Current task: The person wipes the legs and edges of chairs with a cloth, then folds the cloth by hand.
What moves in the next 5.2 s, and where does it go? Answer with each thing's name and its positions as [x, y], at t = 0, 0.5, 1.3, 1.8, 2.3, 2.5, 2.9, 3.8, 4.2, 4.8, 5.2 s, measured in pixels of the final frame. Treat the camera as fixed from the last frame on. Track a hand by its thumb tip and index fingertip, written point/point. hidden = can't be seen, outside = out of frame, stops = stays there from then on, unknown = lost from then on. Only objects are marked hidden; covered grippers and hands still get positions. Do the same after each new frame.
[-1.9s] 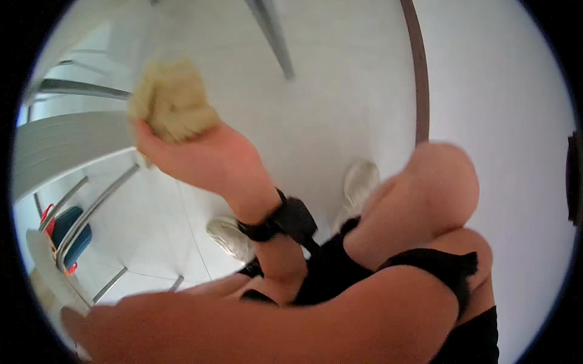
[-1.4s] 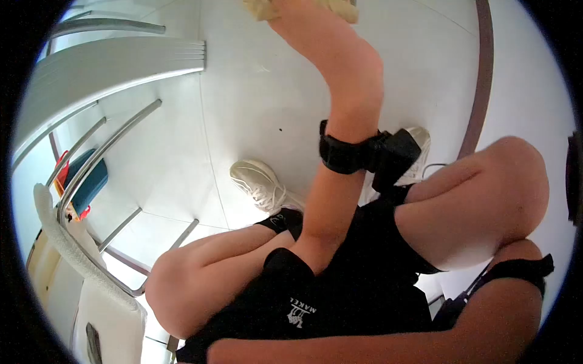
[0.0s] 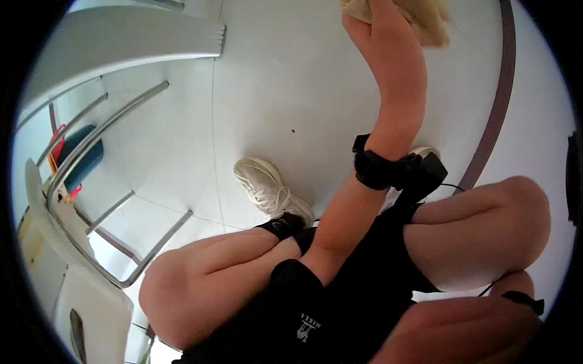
beige cleaning cloth: [410, 15] outside [156, 73] [209, 70] [202, 67] [196, 69] [179, 69] [179, 75] [160, 77] [169, 72] [159, 76]
left hand: outside [420, 32]/[398, 8] [159, 103]/[133, 77] [202, 108]/[199, 93] [213, 103]/[214, 85] [197, 102]/[197, 84] [176, 98]/[178, 82] [184, 101]/[178, 87] [166, 105]/[153, 96] [161, 101]/[160, 93] [149, 105]/[142, 98]

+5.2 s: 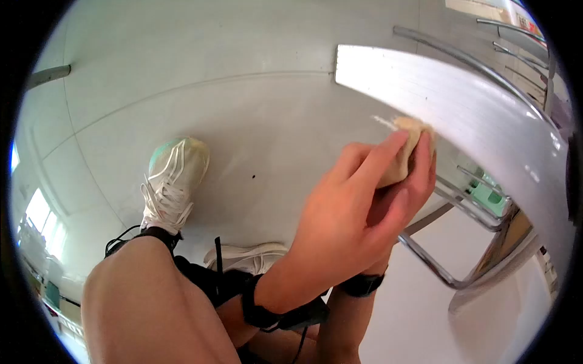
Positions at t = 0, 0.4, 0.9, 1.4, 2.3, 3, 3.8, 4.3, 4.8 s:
beige cleaning cloth: [407, 146] [407, 143] [405, 144] [401, 141] [396, 138] [403, 143] [403, 139] [402, 141] [418, 185]
left hand: [408, 194]/[410, 134] [397, 225]/[408, 157] [396, 214]/[407, 158] [388, 195]/[401, 153] [395, 211]/[407, 157] [394, 219]/[408, 160] [395, 217]/[406, 158] [397, 213]/[409, 161] [393, 214]/[387, 187]
right hand: [398, 157]/[391, 145] [417, 137]/[411, 120] [418, 120]/[409, 111] [425, 126]/[415, 117] [380, 165]/[374, 153] [395, 137]/[394, 122] [416, 123]/[410, 111] [389, 181]/[372, 165] [465, 186]/[451, 157]

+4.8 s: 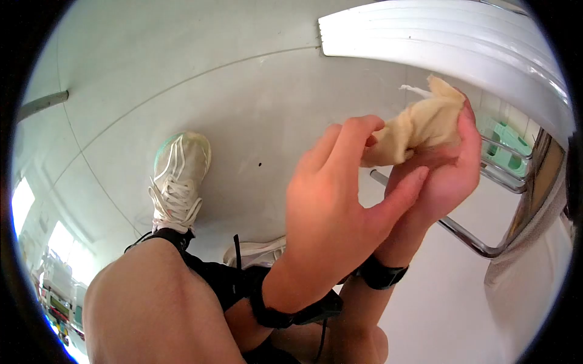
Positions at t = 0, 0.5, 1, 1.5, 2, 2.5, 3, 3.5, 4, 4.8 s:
beige cleaning cloth: [421, 125] [397, 142] [442, 28] [368, 43] [382, 13] [325, 31] outside [331, 18] outside [351, 25]
left hand: [400, 166]/[384, 131] [352, 149]/[347, 125] [532, 144]/outside [407, 75]/[359, 49] [443, 130]/[402, 31] [370, 65]/[341, 40] [440, 95]/[419, 25] [377, 62]/[354, 38] [461, 103]/[428, 21] [392, 88]/[375, 40]
right hand: [477, 119]/[451, 89] [463, 148]/[464, 132] [467, 109]/[463, 95] [440, 87]/[438, 77] [425, 101]/[414, 82] [365, 81]/[360, 66] [414, 88]/[409, 74] [359, 72]/[355, 61] [414, 77]/[403, 59] [378, 99]/[379, 80]

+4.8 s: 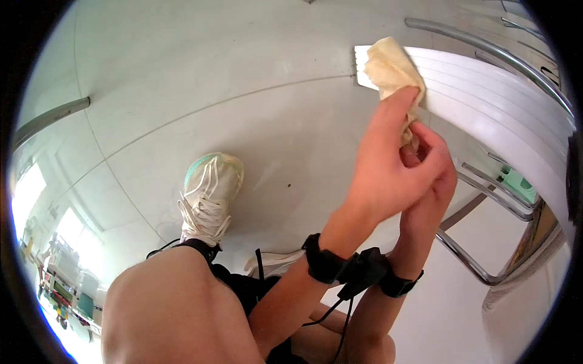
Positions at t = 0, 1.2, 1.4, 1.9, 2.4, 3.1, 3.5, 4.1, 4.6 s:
beige cleaning cloth: [394, 73] [375, 69] [426, 52] [364, 67] [469, 94] [447, 74] [409, 63] [388, 68] [528, 155]
left hand: [425, 143]/[415, 91] [420, 125]/[394, 76] [453, 155]/[445, 76] [393, 95]/[377, 72] [478, 223]/[492, 118] [466, 156]/[463, 86] [418, 113]/[418, 68] [403, 112]/[397, 70] [505, 249]/[544, 183]
right hand: [410, 149]/[413, 129] [396, 132]/[399, 108] [464, 144]/[439, 93] [389, 121]/[387, 115] [489, 220]/[486, 124] [445, 152]/[442, 132] [412, 133]/[407, 124] [404, 142]/[401, 133] [492, 227]/[494, 197]

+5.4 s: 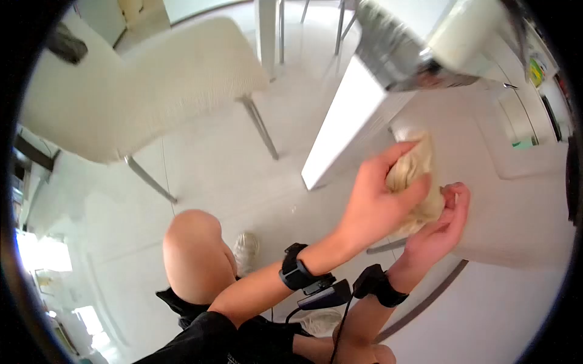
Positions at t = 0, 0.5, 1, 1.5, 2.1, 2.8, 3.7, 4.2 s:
beige cleaning cloth: [414, 182] [435, 236] [409, 264] [422, 259] [416, 257] [410, 256] [410, 252] [414, 258]
left hand: [423, 176]/[421, 150] [457, 221]/[460, 211] [387, 249]/[386, 243] [428, 244]/[428, 236] [421, 267]/[423, 241] [416, 266]/[420, 247] [402, 242]/[405, 237] [418, 239]/[420, 238]
right hand: [455, 195]/[450, 184] [445, 231]/[448, 205] [426, 271]/[430, 271] [451, 258]/[451, 256] [432, 262]/[434, 256] [428, 266]/[429, 258] [436, 259]/[433, 250] [425, 259]/[431, 250]

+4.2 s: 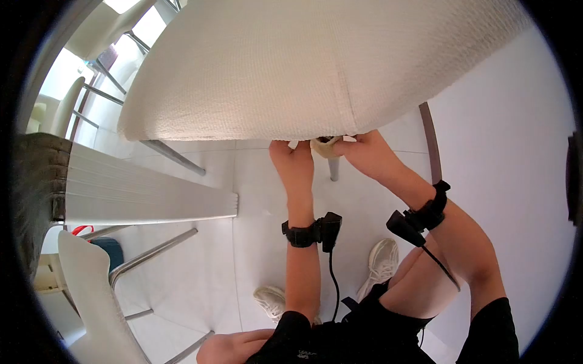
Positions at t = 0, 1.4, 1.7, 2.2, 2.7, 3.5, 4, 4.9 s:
beige cleaning cloth: [324, 148] hidden hidden hidden hidden hidden [333, 146] [337, 144]
left hand: [304, 129]/[304, 125] [350, 128]/[331, 112] [348, 124]/[331, 115] [345, 123]/[335, 119] [343, 125]/[334, 122] [337, 130]/[327, 129] [350, 131]/[331, 123] [339, 128]/[332, 126]
right hand: [325, 140]/[321, 121] [312, 138]/[318, 115] [313, 137]/[317, 116] [311, 141]/[314, 124] [311, 142]/[315, 129] [309, 144]/[315, 124] [318, 149]/[319, 127] [315, 146]/[317, 130]

